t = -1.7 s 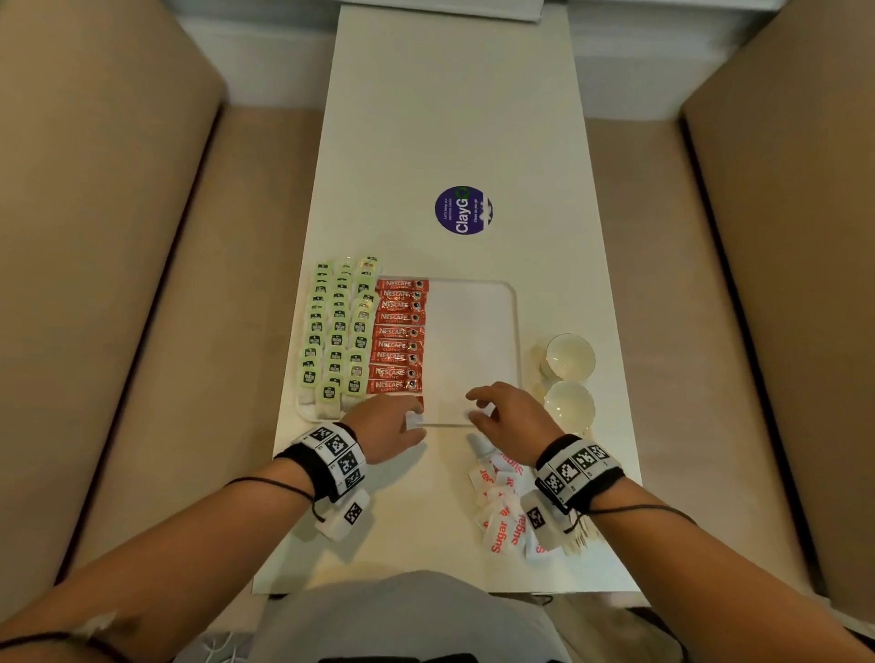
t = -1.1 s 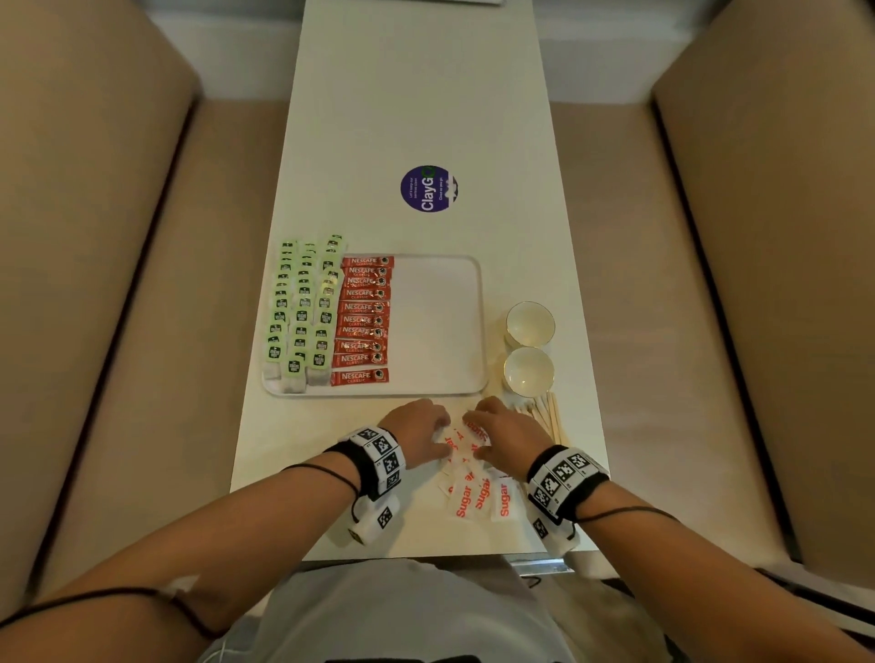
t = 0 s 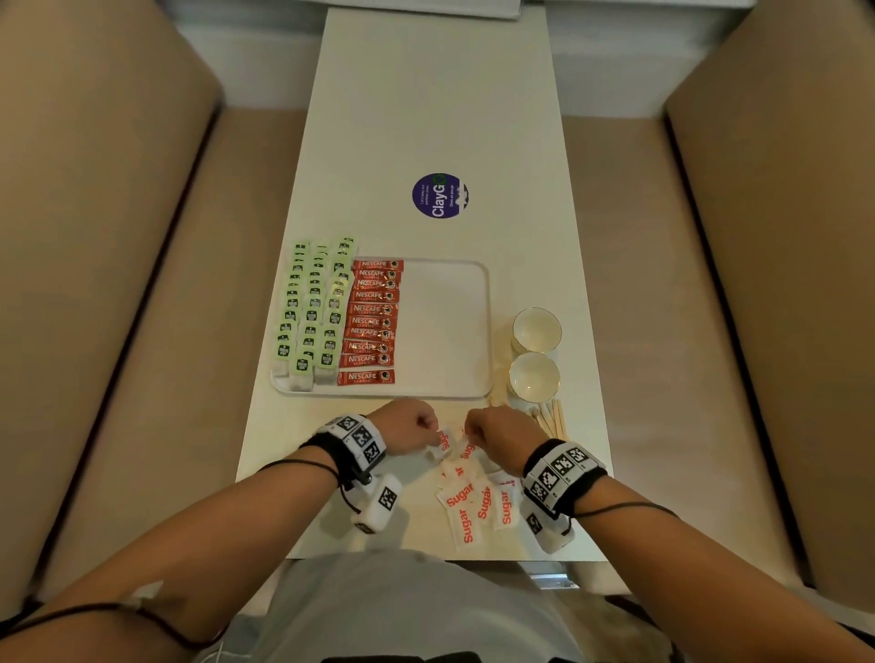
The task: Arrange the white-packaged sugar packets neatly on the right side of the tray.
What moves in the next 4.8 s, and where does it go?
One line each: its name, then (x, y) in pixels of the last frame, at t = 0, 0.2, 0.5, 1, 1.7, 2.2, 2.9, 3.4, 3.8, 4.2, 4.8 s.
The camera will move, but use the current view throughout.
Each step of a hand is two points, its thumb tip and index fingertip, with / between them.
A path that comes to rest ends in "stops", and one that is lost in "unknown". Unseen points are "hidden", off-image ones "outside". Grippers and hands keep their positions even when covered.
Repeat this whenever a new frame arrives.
white sugar packet: hidden hidden hidden hidden (471, 430) (469, 430) (433, 414) (426, 411) (414, 411) (407, 408) (398, 387)
white sugar packet: hidden hidden (439, 427) (427, 417) (418, 411) (414, 410) (412, 401) (402, 392) (388, 390) (381, 388) (369, 371)
white sugar packet: (440, 443) (433, 419) (427, 432) hidden hidden hidden hidden hidden hidden hidden hidden
left hand: (439, 441)/(432, 440) (430, 426)/(422, 423) (431, 424)/(442, 426) (430, 425)/(439, 417) (426, 425)/(436, 417) (428, 428)/(429, 426) (431, 412)/(421, 420) (422, 403)/(414, 410) (413, 394)/(407, 400) (403, 394)/(398, 398) (391, 376)/(389, 377)
right hand: (477, 432)/(473, 438) (467, 414)/(463, 419) (447, 405)/(443, 412) (469, 418)/(480, 417) (464, 438)/(485, 436) (475, 428)/(485, 438) (431, 415)/(441, 408) (428, 416)/(427, 406) (417, 398)/(432, 422) (412, 417)/(415, 420) (408, 388)/(413, 405)

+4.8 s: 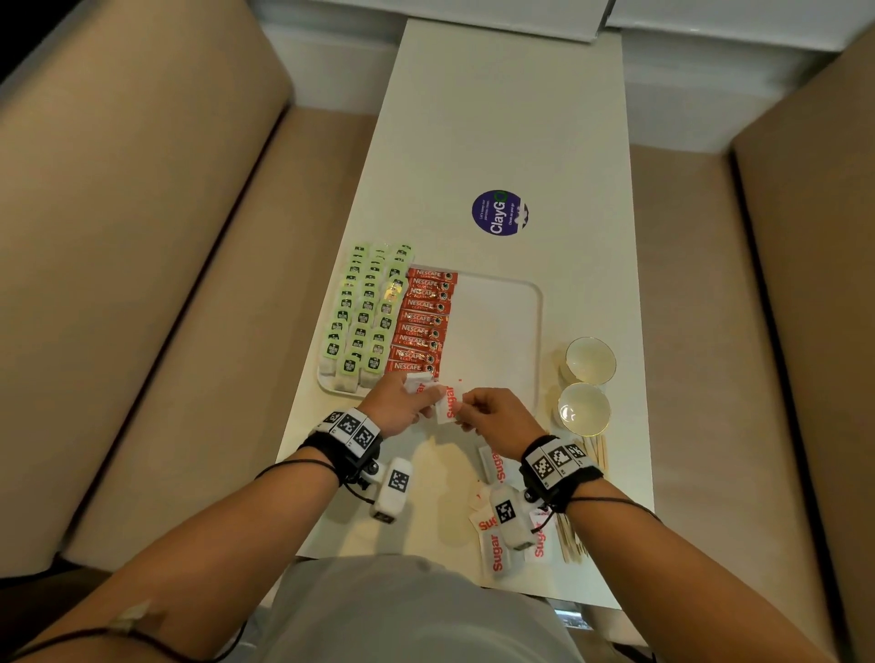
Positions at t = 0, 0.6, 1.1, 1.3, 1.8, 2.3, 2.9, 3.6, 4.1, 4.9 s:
white sugar packet: (447, 402) (468, 319) (471, 293) (467, 291) stops
white sugar packet: (418, 381) (413, 345) (418, 314) (420, 310) (428, 308) (438, 310) (481, 294) stops
white sugar packet: hidden (399, 337) (397, 317) (397, 315) (403, 315) (411, 316) (413, 319) (406, 324) (409, 330) (433, 336)
left hand: (440, 389)/(437, 390) (415, 357)/(427, 341) (419, 318)/(420, 321) (420, 315)/(417, 326) (420, 319)/(424, 323) (425, 321)/(429, 328) (429, 326)/(435, 326) (424, 331)/(433, 328) (420, 341)/(425, 324) (433, 345)/(432, 357)
right hand: (455, 404)/(458, 421) (477, 330)/(475, 348) (477, 300)/(473, 317) (474, 297)/(471, 319) (470, 294)/(472, 318) (454, 311)/(448, 335) (485, 302)/(477, 320) (489, 299)/(483, 315) (486, 300)/(484, 315) (447, 346)/(443, 358)

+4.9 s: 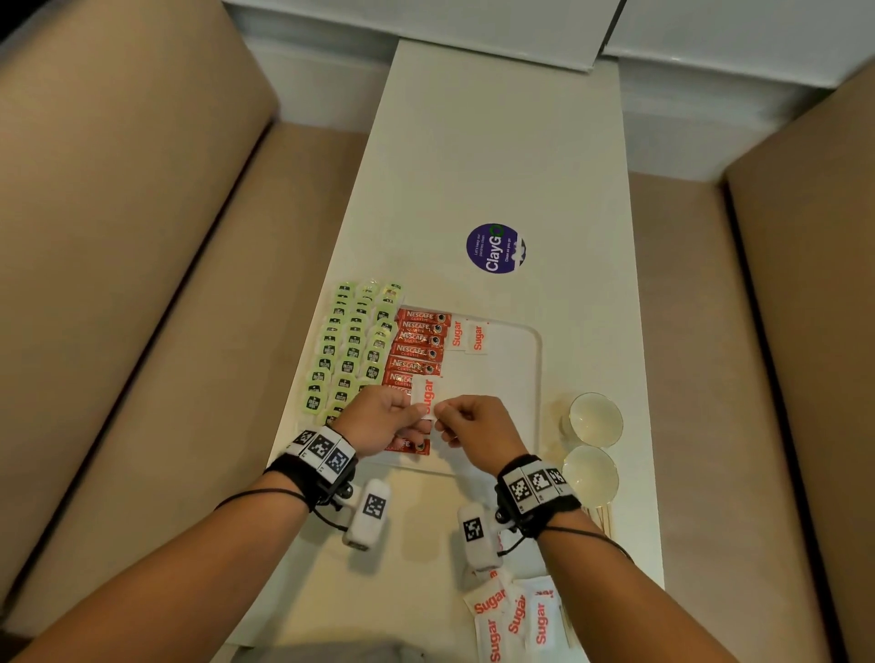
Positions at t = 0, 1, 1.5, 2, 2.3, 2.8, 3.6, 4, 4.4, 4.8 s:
white sugar packet: (425, 394) (455, 364) stops
white sugar packet: hidden hidden hidden hidden hidden hidden (468, 509) (451, 490) (458, 487) (436, 480)
white sugar packet: hidden hidden hidden hidden hidden hidden (450, 515) (431, 490) (410, 488) (406, 477)
white sugar packet: hidden hidden hidden hidden hidden hidden (443, 485) (424, 461) (407, 460) (411, 459)
left hand: (425, 406)/(423, 417) (402, 449)/(407, 453) (402, 452)/(407, 453) (444, 506)/(450, 501) (466, 568)/(476, 542) (465, 574)/(471, 554) (453, 500)/(459, 477) (429, 464)/(445, 464) (413, 462)/(428, 458) (435, 478)/(438, 457)
right hand: (440, 406)/(436, 420) (464, 371)/(472, 392) (462, 372)/(461, 382) (485, 483)/(484, 480) (496, 577)/(499, 540) (492, 592)/(491, 546) (465, 507)/(469, 503) (448, 480)/(451, 488) (462, 454)/(457, 463) (439, 453)/(436, 449)

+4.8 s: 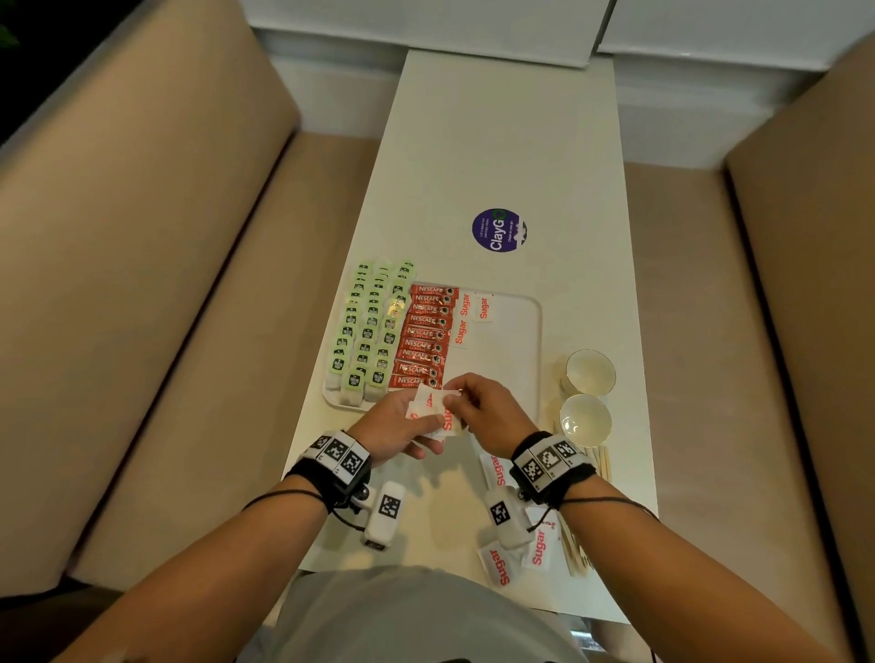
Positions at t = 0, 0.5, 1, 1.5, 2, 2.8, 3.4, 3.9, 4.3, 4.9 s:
white sugar packet: (444, 410) (446, 394) (488, 338) (481, 334) stops
white sugar packet: (420, 414) (424, 407) (423, 394) (424, 391) (423, 391) (424, 385) (443, 380) (443, 370) (449, 359) (460, 354)
white sugar packet: (424, 399) (424, 387) (421, 374) (421, 370) (421, 371) (427, 366) (423, 367) (428, 373) (426, 377) (420, 384)
left hand: (445, 414)/(447, 399) (436, 401)/(443, 387) (431, 390)/(436, 380) (430, 387)/(435, 376) (429, 388)/(434, 378) (430, 390)/(435, 371) (431, 380)/(435, 373) (439, 379)/(444, 377) (433, 375)/(440, 377) (420, 384)/(427, 387)
right hand: (448, 395)/(445, 393) (457, 394)/(460, 407) (494, 338)/(493, 354) (488, 335)/(490, 350) (492, 327)/(497, 320) (473, 339)/(479, 337) (453, 383)/(450, 380) (449, 366)/(452, 356) (456, 358)/(463, 377) (465, 351)/(473, 367)

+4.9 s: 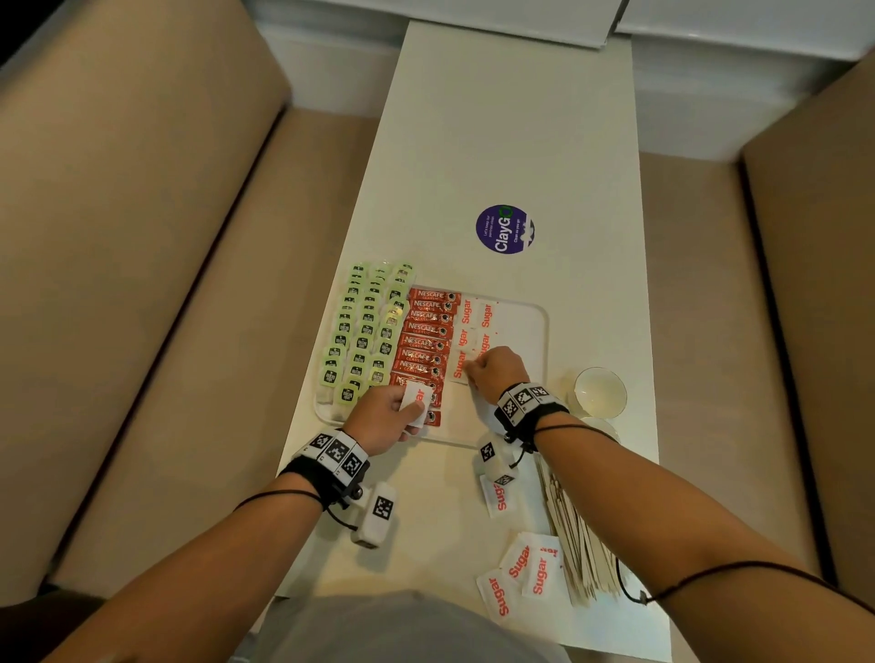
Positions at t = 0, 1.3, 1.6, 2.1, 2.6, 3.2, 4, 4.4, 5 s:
white sugar packet: (418, 402) (443, 395) (475, 370) stops
white sugar packet: (498, 496) (498, 496) (498, 496) (498, 496) (498, 496) (498, 496) (497, 503) (499, 503) (474, 485)
white sugar packet: (518, 561) (518, 561) (518, 561) (518, 561) (518, 561) (518, 561) (518, 559) (514, 557) (488, 524)
white sugar packet: (540, 574) (540, 574) (540, 574) (540, 574) (540, 574) (540, 574) (538, 578) (536, 576) (512, 543)
left hand: (419, 403)/(426, 406) (434, 393)/(441, 399) (431, 403)/(436, 402) (413, 421)/(418, 420) (434, 433)/(438, 431) (482, 489)/(486, 473) (489, 514)/(481, 482) (504, 518)/(497, 481) (473, 496)/(467, 489)
right hand: (466, 364)/(474, 381) (452, 399)/(458, 417) (483, 373)/(484, 392) (491, 372)/(496, 392) (482, 417)/(486, 424) (524, 555)/(517, 522) (531, 558)/(521, 528) (532, 572)/(524, 527) (507, 529)/(512, 515)

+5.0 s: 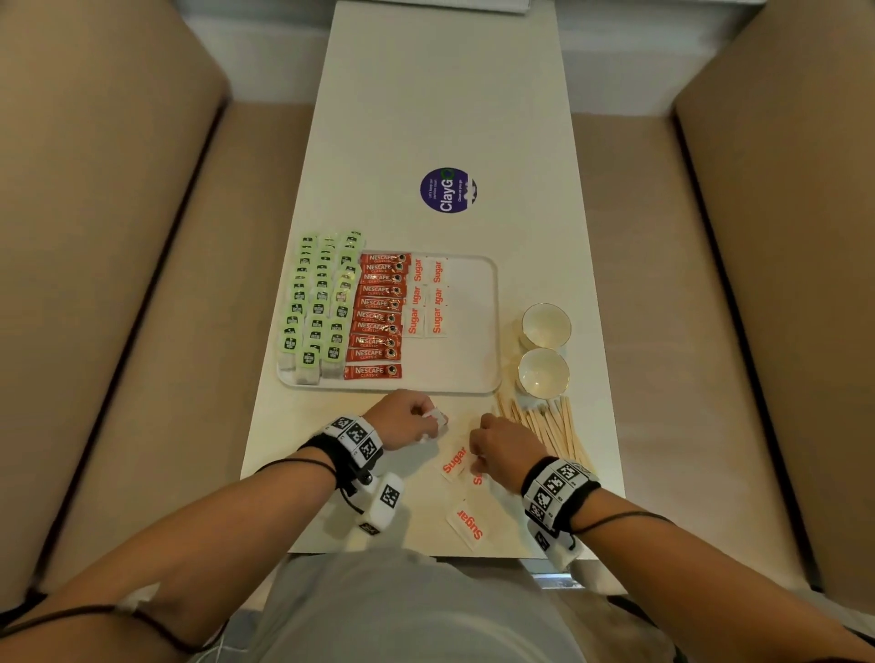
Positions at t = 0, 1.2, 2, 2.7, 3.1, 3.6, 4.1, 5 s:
white sugar packet: hidden (410, 393) (416, 352) (414, 345) (412, 345) (408, 334) stops
white sugar packet: (435, 422) (384, 379) (364, 360) (367, 355) (372, 358) (384, 360) (412, 357) (437, 342)
white sugar packet: (455, 461) (436, 456) stops
white sugar packet: (479, 473) (467, 450) stops
left hand: (435, 433)/(429, 427) (407, 389)/(411, 377) (374, 365)/(382, 353) (370, 360)/(371, 362) (364, 366)/(364, 368) (372, 371)/(372, 370) (393, 374)/(391, 375) (414, 351)/(411, 316)
right hand: (472, 462)/(477, 450) (414, 377)/(419, 381) (423, 349)/(430, 364) (419, 340)/(429, 357) (416, 339)/(428, 356) (401, 351)/(414, 373) (419, 355)/(428, 372) (439, 336)/(447, 350)

